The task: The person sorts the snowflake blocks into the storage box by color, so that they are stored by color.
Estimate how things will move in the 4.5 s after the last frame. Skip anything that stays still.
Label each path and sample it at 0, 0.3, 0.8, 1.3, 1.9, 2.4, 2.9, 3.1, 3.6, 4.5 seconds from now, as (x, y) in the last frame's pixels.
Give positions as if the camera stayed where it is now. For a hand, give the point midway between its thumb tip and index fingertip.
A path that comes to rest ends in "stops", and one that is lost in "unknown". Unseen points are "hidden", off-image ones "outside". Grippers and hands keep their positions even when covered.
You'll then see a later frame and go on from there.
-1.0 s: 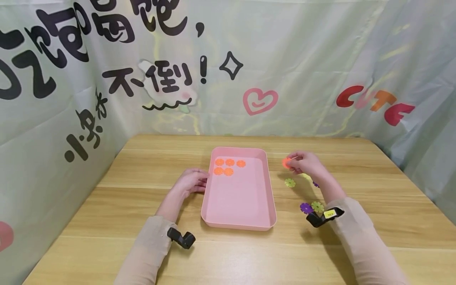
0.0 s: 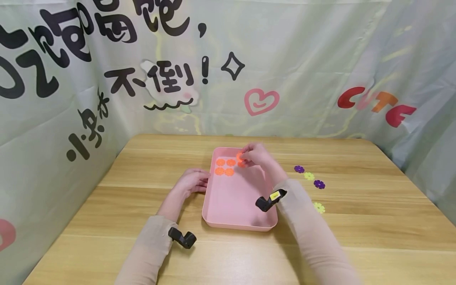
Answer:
orange snowflake block: (241, 158) (240, 168) (241, 172) stops
purple snowflake block: (299, 169) (299, 169) (299, 169) (299, 169) (299, 169) (299, 169) (299, 169) (299, 169) (299, 169) (288, 161)
right hand: (244, 157) (245, 166) (245, 170) (246, 169) (254, 156) (290, 155) (308, 163) (309, 166) (305, 170) (295, 160)

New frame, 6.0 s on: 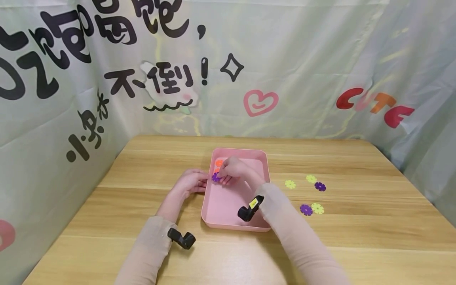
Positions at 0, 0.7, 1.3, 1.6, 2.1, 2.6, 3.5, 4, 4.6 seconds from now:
purple snowflake block: (320, 186) (320, 186) (320, 186) (320, 186) (320, 186) (320, 186) (320, 186) (311, 182) (288, 171)
right hand: (222, 178) (221, 181) (232, 171) (248, 163) (288, 161) (319, 171) (325, 190) (317, 181) (294, 169)

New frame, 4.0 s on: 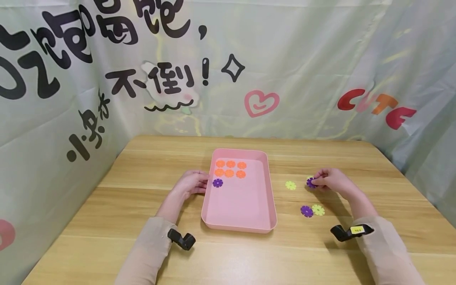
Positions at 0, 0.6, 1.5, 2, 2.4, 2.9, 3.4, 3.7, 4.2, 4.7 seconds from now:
purple snowflake block: (312, 183) (288, 172) (243, 164) (231, 175) (230, 182) stops
right hand: (318, 182) (294, 170) (249, 163) (235, 173) (235, 180) (235, 179) (241, 172) (251, 167) (285, 166) (309, 184)

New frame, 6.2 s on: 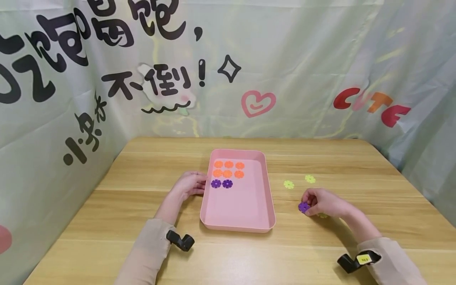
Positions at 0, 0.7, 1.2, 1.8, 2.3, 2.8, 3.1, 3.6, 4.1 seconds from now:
lighter purple snowflake block: (304, 207) (299, 191) (274, 172) (239, 167) (238, 178) (238, 183) stops
right hand: (309, 210) (305, 192) (280, 172) (245, 167) (243, 176) (243, 181) (244, 181) (248, 171) (280, 166)

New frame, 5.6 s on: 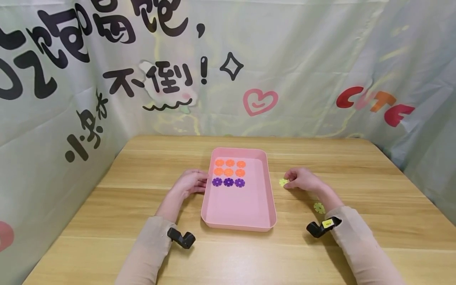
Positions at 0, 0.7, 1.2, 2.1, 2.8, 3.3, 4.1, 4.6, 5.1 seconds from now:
yellow snowflake block: (284, 183) (283, 180) (274, 161) (220, 172) (215, 189) stops
right hand: (289, 184) (290, 179) (279, 159) (224, 171) (219, 186) (219, 187) (239, 173) (293, 168) (317, 173)

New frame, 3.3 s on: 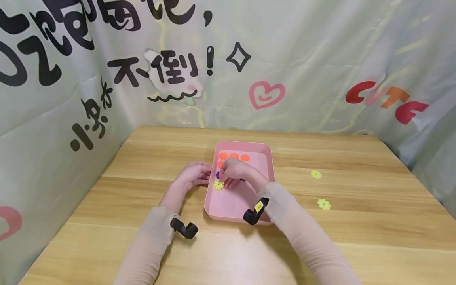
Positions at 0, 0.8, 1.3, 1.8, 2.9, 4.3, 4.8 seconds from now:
yellow snowflake block: (316, 174) (316, 174) (316, 174) (316, 174) (315, 174) (252, 164) (231, 177)
right hand: (223, 181) (244, 167) (299, 163) (323, 169) (320, 177) (257, 162) (236, 175)

